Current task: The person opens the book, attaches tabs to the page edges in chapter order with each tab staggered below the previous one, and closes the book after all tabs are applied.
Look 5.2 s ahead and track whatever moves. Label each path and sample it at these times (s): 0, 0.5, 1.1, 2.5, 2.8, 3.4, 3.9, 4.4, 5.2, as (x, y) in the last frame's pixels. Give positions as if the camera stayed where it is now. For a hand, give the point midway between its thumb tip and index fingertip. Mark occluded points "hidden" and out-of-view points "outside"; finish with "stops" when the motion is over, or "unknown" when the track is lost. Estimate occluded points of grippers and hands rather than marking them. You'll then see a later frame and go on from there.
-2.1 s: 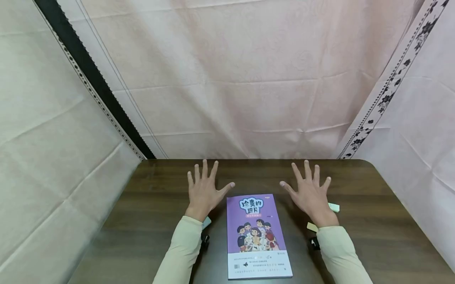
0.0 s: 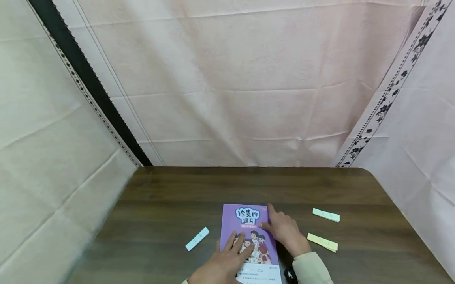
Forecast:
blue sticky tab pad: (197, 239) (197, 239) (197, 238) (217, 198) (223, 193) (237, 196) (241, 196) (254, 197) (262, 197)
left hand: (252, 266) (250, 263) (192, 241) (211, 204) (218, 197) (232, 196) (230, 197) (244, 197) (241, 197)

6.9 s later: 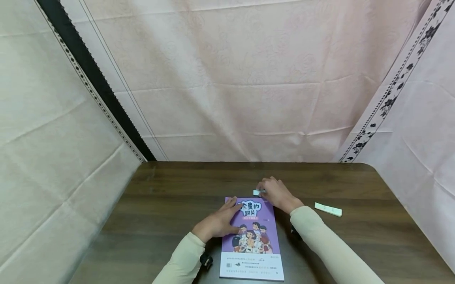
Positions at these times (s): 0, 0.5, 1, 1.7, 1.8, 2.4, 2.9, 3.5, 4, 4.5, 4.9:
blue sticky tab pad: (263, 192) (278, 191) (288, 192) stops
green sticky tab pad: (328, 209) (328, 209) (328, 209) (328, 209) (328, 209) (327, 209) (321, 208) (301, 206) (290, 203) stops
right hand: (257, 192) (272, 191) (281, 192) (306, 197) (309, 200) (319, 209) (314, 208) (295, 206) (285, 204) (285, 204) (290, 205)

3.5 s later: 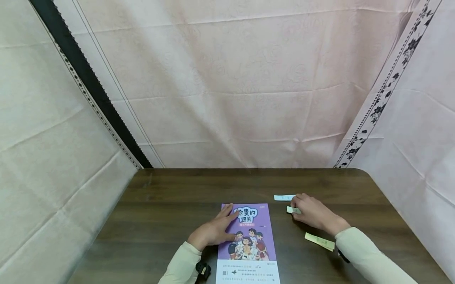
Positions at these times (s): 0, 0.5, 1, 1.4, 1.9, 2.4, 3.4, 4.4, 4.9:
green sticky tab pad: (296, 211) (286, 208) (284, 207) (286, 208) stops
yellow sticky tab pad: (320, 241) (320, 241) (320, 241) (320, 241) (320, 241) (317, 242) (294, 226) (291, 214) (288, 219)
right hand: (291, 211) (281, 209) (281, 209) (286, 210) (293, 211) (308, 241) (289, 226) (278, 230) (275, 233)

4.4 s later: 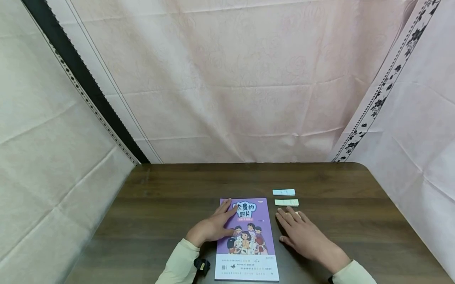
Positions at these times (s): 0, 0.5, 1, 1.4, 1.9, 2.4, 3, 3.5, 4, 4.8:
purple illustrated book: (245, 237) (245, 237) (245, 237) (245, 237) (246, 232) (246, 224) (247, 219) (245, 219) (244, 220) (223, 219)
right hand: (277, 225) (274, 229) (271, 221) (258, 211) (256, 208) (255, 202) (255, 194) (256, 194) (231, 223) (245, 235)

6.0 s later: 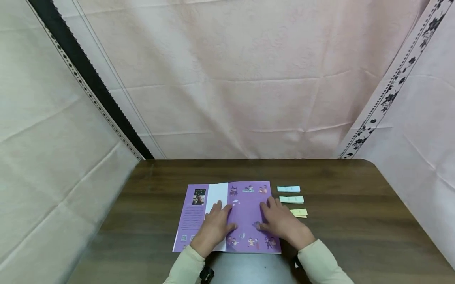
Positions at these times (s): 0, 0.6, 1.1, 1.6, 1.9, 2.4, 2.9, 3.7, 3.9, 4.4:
left hand: (232, 216) (233, 216) (232, 217) (235, 221) (243, 220) (242, 207) (228, 209) (190, 214) (187, 216) (208, 217)
right hand: (258, 216) (257, 193) (256, 193) (254, 192) (254, 200) (246, 216) (244, 224) (244, 238) stops

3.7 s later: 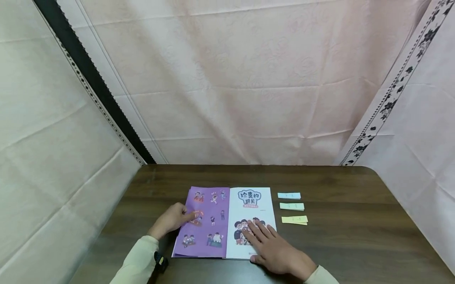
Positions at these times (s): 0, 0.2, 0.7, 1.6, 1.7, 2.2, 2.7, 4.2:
left hand: (191, 219) (187, 220) (208, 222) (231, 228) (232, 228) (232, 226) (232, 226) (236, 225)
right hand: (244, 244) (243, 243) (243, 242) (249, 235) (254, 229) (262, 201) (259, 195) (262, 194)

